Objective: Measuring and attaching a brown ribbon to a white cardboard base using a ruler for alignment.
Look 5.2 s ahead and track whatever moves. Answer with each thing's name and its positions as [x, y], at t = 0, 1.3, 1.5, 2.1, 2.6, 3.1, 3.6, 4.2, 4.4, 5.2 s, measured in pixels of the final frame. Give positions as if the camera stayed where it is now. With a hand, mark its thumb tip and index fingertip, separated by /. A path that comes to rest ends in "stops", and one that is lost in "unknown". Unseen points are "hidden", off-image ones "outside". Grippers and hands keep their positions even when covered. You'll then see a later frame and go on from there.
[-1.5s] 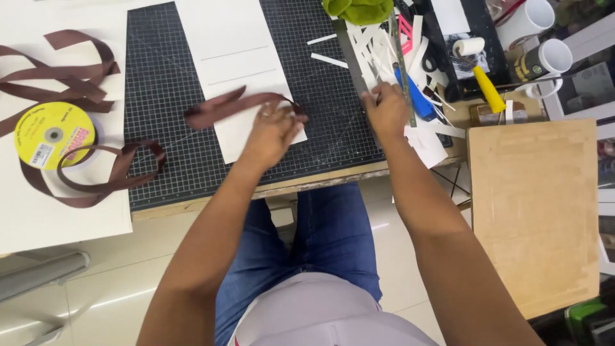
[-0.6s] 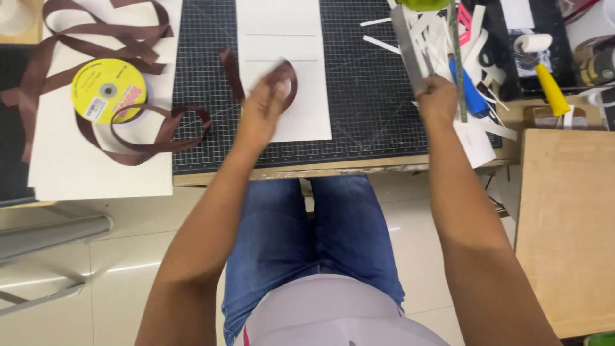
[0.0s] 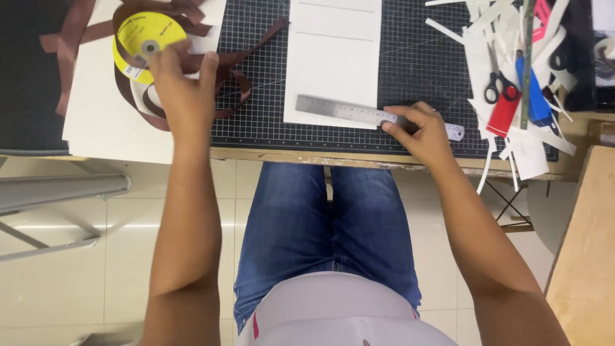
steel ruler: [380, 117] [368, 113] stops
left hand: [210, 53]/[192, 44] [294, 121]/[286, 111] stops

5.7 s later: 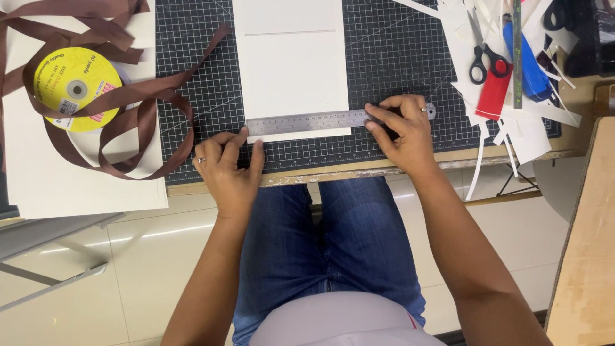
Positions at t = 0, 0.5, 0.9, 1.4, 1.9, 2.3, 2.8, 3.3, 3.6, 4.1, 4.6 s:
brown ribbon strip: [135, 92] [135, 92] [135, 92] [135, 92] [142, 91] [93, 99] [269, 260] [317, 214] [310, 236] [308, 227] [303, 224]
left hand: [257, 140]/[248, 133] [257, 140]/[248, 133] [257, 140]/[247, 132] [258, 145]/[245, 134] [223, 62]/[208, 30] [121, 29]/[128, 39] [295, 147]/[300, 138] [314, 167]/[315, 155] [311, 175]/[315, 169] [305, 171]/[307, 157] [319, 171]/[300, 150]
right hand: [369, 122]/[365, 107] [369, 122]/[366, 108] [370, 122]/[366, 108] [369, 123]/[366, 109] [370, 124]/[368, 108] [368, 124]/[367, 104] [370, 125]/[372, 111] [351, 139]/[345, 114] [326, 156]/[327, 145] [305, 139]/[308, 142] [309, 148]/[308, 153]

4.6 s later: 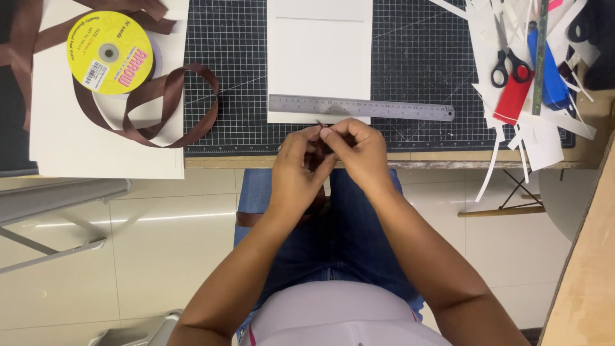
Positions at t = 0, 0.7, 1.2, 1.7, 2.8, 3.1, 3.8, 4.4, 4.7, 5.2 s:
brown ribbon strip: [315, 206] [319, 199] [316, 206] [319, 212] [321, 208] [321, 206] [325, 203] [326, 201] stops
steel ruler: [361, 108] [361, 108] [361, 108] [361, 108] [361, 107] [364, 108] [416, 103] [425, 116] stops
left hand: [335, 155]/[319, 131] [331, 136]/[318, 109] [326, 138]/[313, 121] [323, 135]/[322, 127] [321, 137]/[322, 127] [321, 136]/[322, 126] [323, 135]/[323, 120] stops
right hand: [327, 131]/[325, 136] [312, 213]/[317, 211] [311, 223]/[320, 221] [312, 246]/[324, 239] [384, 114]/[390, 92] [387, 113]/[391, 101] [426, 104]/[424, 105] [421, 117]/[431, 115] [419, 115]/[429, 112] [417, 114]/[431, 109]

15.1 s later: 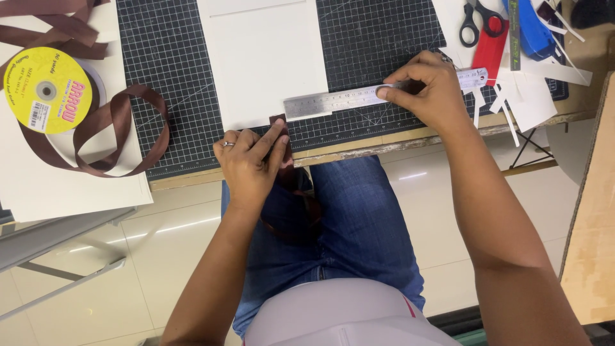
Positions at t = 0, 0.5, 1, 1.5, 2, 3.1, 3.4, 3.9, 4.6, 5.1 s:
brown ribbon strip: [307, 205] [306, 205] [306, 205] [301, 207] [289, 206] [287, 207] [289, 208] [289, 210] [293, 207] [294, 207]
steel ruler: [385, 93] [386, 93] [386, 93] [386, 93] [333, 100] [325, 100] stops
right hand: [379, 93]/[385, 83] [379, 93]/[386, 82] [379, 93]/[386, 82] [379, 93]/[386, 82] [332, 99]/[338, 89] [322, 100]/[327, 91] stops

